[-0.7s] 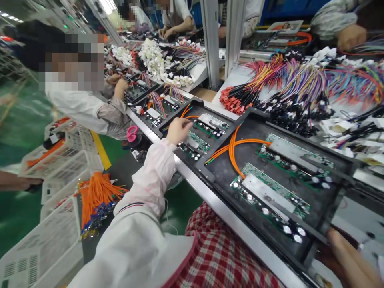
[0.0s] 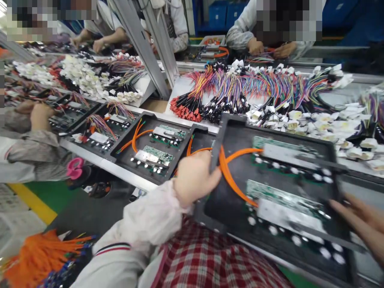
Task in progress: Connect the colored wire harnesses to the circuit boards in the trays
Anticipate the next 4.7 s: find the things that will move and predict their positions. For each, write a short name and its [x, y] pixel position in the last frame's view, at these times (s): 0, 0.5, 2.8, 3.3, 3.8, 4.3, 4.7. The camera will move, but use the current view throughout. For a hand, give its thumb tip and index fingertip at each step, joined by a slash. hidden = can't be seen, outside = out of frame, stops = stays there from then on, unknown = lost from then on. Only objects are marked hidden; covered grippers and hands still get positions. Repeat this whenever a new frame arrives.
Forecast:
black tray with two circuit boards and orange cables: [276, 192] [339, 224] [264, 181] [264, 182] [264, 185] stops
left hand: [215, 167]/[209, 166] [285, 198]/[280, 193] [253, 183]/[244, 178] [233, 178]/[227, 173] [235, 160]/[218, 164] [257, 156]/[251, 159] [267, 153]/[261, 157]

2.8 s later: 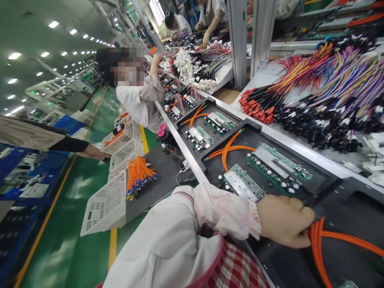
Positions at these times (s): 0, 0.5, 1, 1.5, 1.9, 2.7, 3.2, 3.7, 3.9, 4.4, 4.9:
black tray with two circuit boards and orange cables: [342, 248] [342, 250] [335, 252] stops
small wire harness with one white connector: hidden hidden hidden hidden hidden [377, 187] [342, 166] [322, 169] stops
left hand: [316, 236]/[302, 218] [283, 209]/[277, 197] [299, 192]/[270, 181] [351, 210]/[333, 206] outside/[363, 217] outside/[370, 194] [362, 185]/[344, 166] [350, 174]/[328, 167] [352, 175]/[328, 167] stops

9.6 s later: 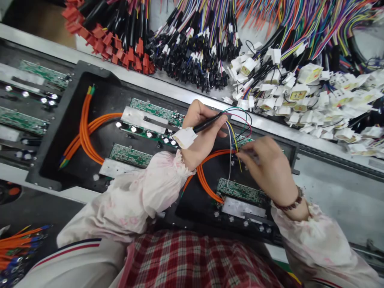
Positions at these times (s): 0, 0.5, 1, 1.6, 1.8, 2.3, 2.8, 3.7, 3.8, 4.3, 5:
small wire harness with one white connector: [209, 122] [208, 122] [209, 123] [210, 123] [211, 123] [214, 125] [213, 126] [209, 126] [210, 125] [220, 127] [217, 121]
left hand: [230, 116]/[213, 119] [232, 116]/[214, 120] [230, 116]/[212, 119] [230, 117]/[213, 120] [231, 117]/[213, 119] [230, 121]/[215, 122] [230, 119]/[215, 120] [225, 120]/[218, 121] [224, 122]/[218, 123] [220, 126]/[220, 131] [207, 133]/[208, 141]
right hand: [238, 150]/[241, 150] [239, 139]/[241, 139] [240, 138]/[241, 139] [242, 152]/[243, 150] [244, 140]/[245, 140] [242, 137]/[243, 136] [242, 138]/[242, 137] [258, 139]/[259, 139] [256, 139]/[259, 140] [251, 131]/[256, 119] [289, 48]/[280, 51]

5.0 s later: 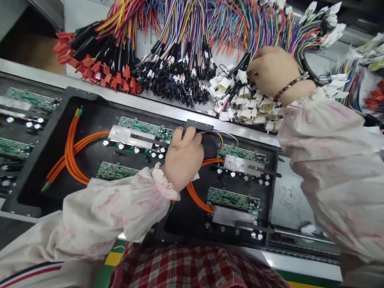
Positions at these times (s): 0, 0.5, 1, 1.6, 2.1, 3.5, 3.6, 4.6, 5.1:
small wire harness with one white connector: [201, 134] hidden hidden hidden [196, 175] stops
large multicolored wire harness with several white connectors: [249, 76] [242, 88] [226, 145] [221, 146] [205, 131] [203, 135] stops
left hand: [194, 145]/[195, 152] [265, 112]/[288, 100] [238, 159]/[229, 145] [238, 158]/[221, 142] [223, 138]/[202, 130] [224, 141]/[202, 131] [224, 140]/[201, 132] [222, 136]/[201, 133] [219, 136]/[199, 133]
right hand: [257, 70]/[252, 71] [311, 119]/[287, 110] [250, 193]/[238, 194] [240, 163]/[240, 170] [265, 182]/[262, 184] [242, 157]/[241, 159] [240, 159]/[239, 162] [258, 154]/[257, 154] [243, 152]/[242, 151]

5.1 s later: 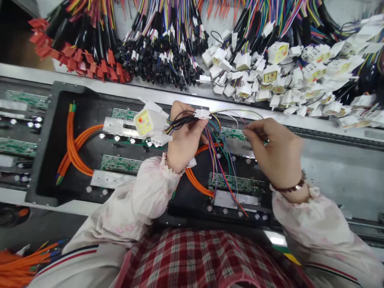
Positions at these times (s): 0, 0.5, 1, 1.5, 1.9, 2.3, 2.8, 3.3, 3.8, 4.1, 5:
right hand: [240, 133]/[240, 133] [231, 128]/[233, 129] [231, 128]/[233, 129] [230, 135]/[233, 136] [242, 131]/[239, 130] [233, 132]/[232, 133] [230, 135]/[232, 136] [264, 134]/[259, 132] [262, 135]/[261, 135] [265, 138]/[263, 137] [267, 133]/[267, 132]

